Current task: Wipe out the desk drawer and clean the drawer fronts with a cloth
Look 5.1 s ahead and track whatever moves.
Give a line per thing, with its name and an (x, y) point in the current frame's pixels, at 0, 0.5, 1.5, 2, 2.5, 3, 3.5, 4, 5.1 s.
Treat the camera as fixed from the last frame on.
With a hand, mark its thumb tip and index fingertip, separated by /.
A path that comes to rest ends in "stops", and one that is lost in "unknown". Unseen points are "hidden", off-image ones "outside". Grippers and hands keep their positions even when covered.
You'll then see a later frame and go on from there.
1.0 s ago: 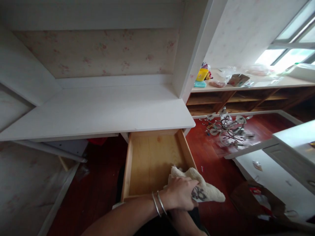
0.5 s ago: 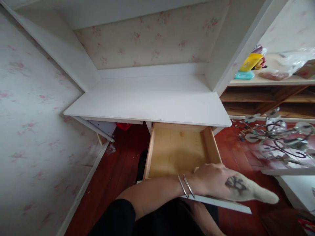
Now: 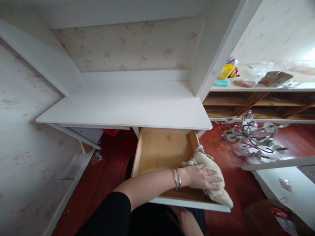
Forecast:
cream cloth with gray pattern: (209, 176) (199, 144) (127, 189) (124, 179) (122, 172) (138, 152) (145, 134) (165, 133) (168, 141)
wooden drawer with white front: (167, 167) (167, 167) (170, 167) (169, 150) (169, 136) stops
left hand: (210, 184)/(219, 188) (200, 150)/(209, 148) (122, 205)/(130, 197) unknown
right hand: (170, 214)/(164, 206) (173, 214)/(166, 206) (168, 204)/(165, 204) (165, 169)/(165, 179) (165, 140)/(164, 143) (169, 138)/(168, 132) (207, 117)/(209, 118) stops

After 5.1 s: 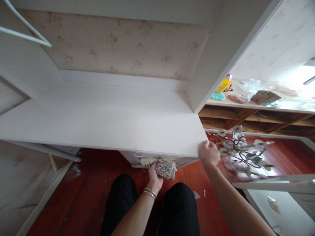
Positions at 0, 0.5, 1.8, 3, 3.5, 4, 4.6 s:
cream cloth with gray pattern: (160, 167) (136, 164) (168, 171) (184, 171) hidden hidden (141, 123)
left hand: (157, 162)/(158, 161) (131, 159)/(132, 155) (165, 164)/(166, 163) (181, 164)/(181, 162) unknown

